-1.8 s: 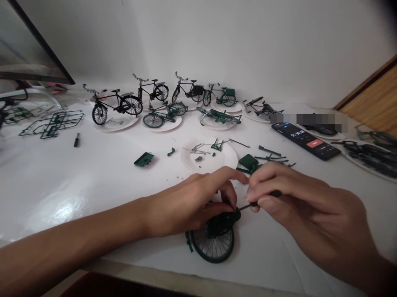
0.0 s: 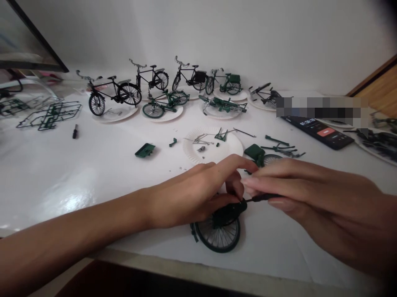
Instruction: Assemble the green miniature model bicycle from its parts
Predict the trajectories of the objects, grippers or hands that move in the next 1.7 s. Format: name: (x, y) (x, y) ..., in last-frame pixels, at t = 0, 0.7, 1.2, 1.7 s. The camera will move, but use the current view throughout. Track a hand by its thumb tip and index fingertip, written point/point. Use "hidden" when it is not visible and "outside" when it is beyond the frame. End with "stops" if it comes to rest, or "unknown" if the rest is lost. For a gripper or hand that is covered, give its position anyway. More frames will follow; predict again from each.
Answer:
right hand: (262, 194)/(241, 190) (262, 200)/(247, 196) (260, 199)/(253, 190) (268, 192)/(248, 182)

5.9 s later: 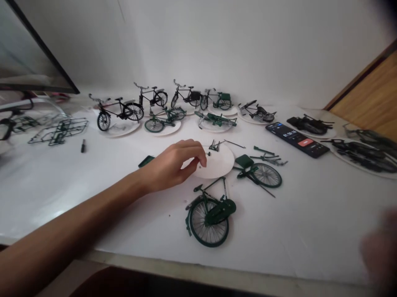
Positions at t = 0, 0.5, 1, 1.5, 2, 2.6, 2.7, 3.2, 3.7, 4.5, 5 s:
left hand: (198, 161)/(206, 167) (191, 152)/(199, 159) (168, 139)/(177, 142) (179, 138)/(180, 136) (198, 145)/(200, 146) (199, 140)/(202, 141) (201, 141)/(202, 142) (198, 152)/(204, 149) (220, 149)/(224, 149) (198, 155)/(202, 156) (201, 151)/(210, 149)

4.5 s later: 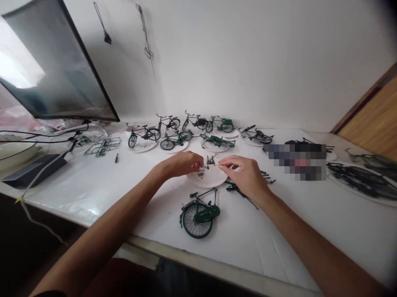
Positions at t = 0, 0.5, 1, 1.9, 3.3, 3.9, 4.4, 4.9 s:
silver wire mudguard stay: hidden hidden (207, 156) (206, 162) (198, 179) (190, 206) (189, 207) (193, 221)
left hand: (197, 169)/(201, 171) (199, 166)/(206, 165) (209, 157)/(210, 157) (210, 160)/(209, 161) (191, 183)/(191, 170) (180, 209)/(181, 208) (180, 209)/(176, 208) (181, 214)/(178, 215)
right hand: (221, 166)/(219, 166) (219, 169)/(215, 165) (219, 168)/(210, 170) (221, 166)/(218, 170) (204, 186)/(198, 187) (196, 211)/(193, 216) (194, 225)/(192, 217) (203, 234)/(195, 215)

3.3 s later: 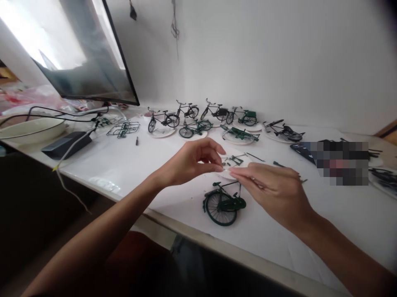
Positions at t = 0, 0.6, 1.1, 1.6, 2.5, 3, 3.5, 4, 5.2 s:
green model bicycle frame with rear wheel: (224, 203) (224, 203) (224, 203) (224, 203) (227, 211) (227, 211) (228, 208) stops
silver wire mudguard stay: (226, 168) (211, 194) (210, 195) (215, 208) (223, 209) (224, 211) (222, 206) stops
thin silver axle pin: hidden hidden hidden hidden hidden hidden hidden (254, 174) (215, 213)
left hand: (224, 170)/(223, 157) (203, 196)/(204, 195) (203, 196)/(199, 195) (207, 201)/(202, 201) (217, 215)/(222, 219) (214, 211)/(220, 216) (219, 173)/(221, 173) (229, 167)/(233, 170) (210, 228)/(208, 207)
right hand: (236, 175)/(228, 175) (224, 200)/(219, 204) (223, 212)/(218, 205) (231, 223)/(222, 203) (235, 218)/(229, 214) (234, 219)/(228, 214) (236, 214)/(229, 207) (250, 177)/(247, 176) (240, 225)/(220, 214)

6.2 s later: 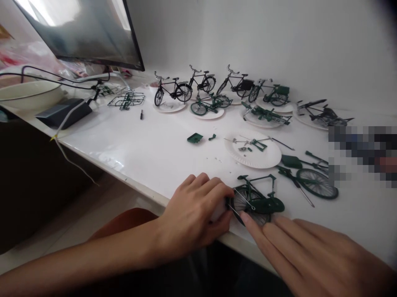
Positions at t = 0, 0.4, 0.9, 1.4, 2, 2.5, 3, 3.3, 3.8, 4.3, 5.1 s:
green model bicycle frame with rear wheel: (255, 202) (256, 207) (257, 207) (257, 208) (258, 208) (260, 209) (262, 214) (262, 214) (262, 214) (255, 208) (250, 207)
thin silver axle pin: (235, 211) hidden hidden hidden hidden hidden (286, 195) (271, 190) (273, 188) (258, 205) (249, 204)
left hand: (230, 214)/(233, 200) (232, 216)/(238, 208) (238, 214)/(240, 214) (238, 213)/(243, 210) (240, 212)/(247, 209) (238, 211)/(247, 204) (294, 208)/(287, 204) (279, 203)/(270, 194) (273, 190)/(272, 192) (232, 200)/(238, 195) (227, 206)/(229, 205)
right hand: (271, 251)/(243, 223) (270, 236)/(253, 227) (262, 216)/(257, 206) (263, 217)/(255, 206) (275, 217)/(267, 201) (288, 203)/(293, 211) (300, 178)/(287, 184) (276, 183)/(272, 187) (282, 191)/(276, 187) (275, 205)/(266, 204) (255, 202)/(252, 202)

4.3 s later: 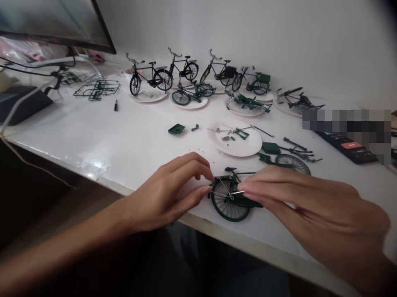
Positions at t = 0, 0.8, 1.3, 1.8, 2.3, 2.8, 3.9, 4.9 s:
green model bicycle frame with rear wheel: (234, 196) (231, 195) (231, 194) (233, 195) (234, 194) (233, 194) (253, 239) (286, 146)
silver wire mudguard stay: (225, 188) (225, 188) (225, 188) (226, 185) (229, 184) (227, 184) (242, 213) (281, 128)
thin silver axle pin: (238, 192) (229, 192) (227, 193) (229, 193) hidden hidden hidden hidden
left hand: (212, 190)/(218, 184) (208, 196)/(210, 195) (209, 201)/(212, 198) (217, 213)/(213, 213) (213, 213)/(212, 209) (216, 214)/(213, 211) (232, 248)/(245, 224) (302, 131)/(283, 115)
right hand: (254, 191)/(245, 191) (235, 190)/(232, 190) (237, 192)/(235, 198) (243, 194)/(237, 197) (248, 195)/(233, 198) (242, 190)/(237, 197) (257, 252)/(251, 228) (315, 120)/(280, 126)

